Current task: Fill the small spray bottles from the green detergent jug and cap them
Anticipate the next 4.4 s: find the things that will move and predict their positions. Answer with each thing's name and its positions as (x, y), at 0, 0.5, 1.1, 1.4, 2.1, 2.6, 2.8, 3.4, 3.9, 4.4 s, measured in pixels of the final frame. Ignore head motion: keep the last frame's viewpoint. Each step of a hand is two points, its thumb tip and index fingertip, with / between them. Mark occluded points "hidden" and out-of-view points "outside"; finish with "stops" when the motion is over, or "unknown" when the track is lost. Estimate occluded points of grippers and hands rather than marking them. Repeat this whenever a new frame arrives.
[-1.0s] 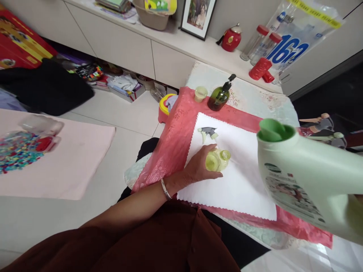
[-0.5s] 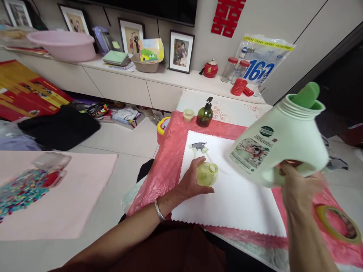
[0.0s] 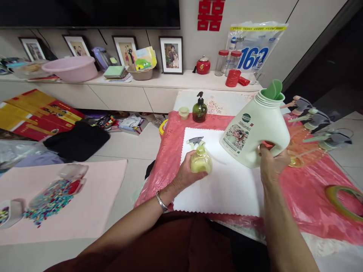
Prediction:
small yellow spray bottle: (200, 162) (201, 162) (204, 167) stops
grey and green trigger spray head: (196, 141) (196, 141) (194, 142) (201, 126) (253, 105) (219, 139) (216, 145) (213, 145) (206, 141) (213, 148)
left hand: (207, 174)/(198, 152) (207, 174)/(197, 152) (211, 182)/(204, 156) (211, 182)/(203, 156) (212, 182)/(204, 155) (213, 182)/(204, 154) (213, 181)/(204, 155) (214, 183)/(205, 154) (213, 183)/(204, 154) (214, 182)/(207, 154)
right hand: (263, 144)/(264, 143) (262, 163)/(270, 157) (199, 145)/(203, 144) (206, 130)/(210, 134) (244, 123)/(247, 127) (218, 151)/(221, 149) (215, 156)/(216, 153) (213, 155)/(214, 156) (210, 150)/(213, 154) (212, 157)/(213, 160)

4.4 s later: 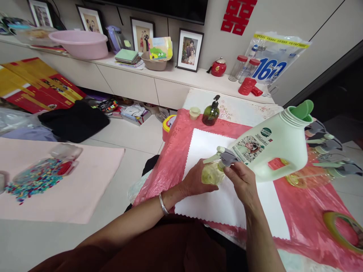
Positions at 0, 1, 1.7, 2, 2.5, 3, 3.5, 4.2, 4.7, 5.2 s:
grey and green trigger spray head: (226, 157) (222, 161) (222, 162) (221, 163) (221, 163) (222, 166) stops
left hand: (220, 190)/(216, 160) (217, 185)/(216, 165) (223, 174)/(218, 165) (220, 175)/(220, 166) (219, 173)/(221, 164) (214, 171)/(217, 167) (213, 170)/(217, 167) (213, 172)/(218, 167) (219, 177)/(215, 167) (220, 175)/(217, 168)
right hand: (225, 166)/(223, 168) (218, 171)/(219, 165) (216, 174)/(220, 166) (221, 176)/(219, 165) (221, 173)/(218, 164) (220, 174)/(218, 167) (219, 174)/(217, 166) (218, 175)/(218, 167) (217, 175)/(218, 168) (220, 177)/(219, 164)

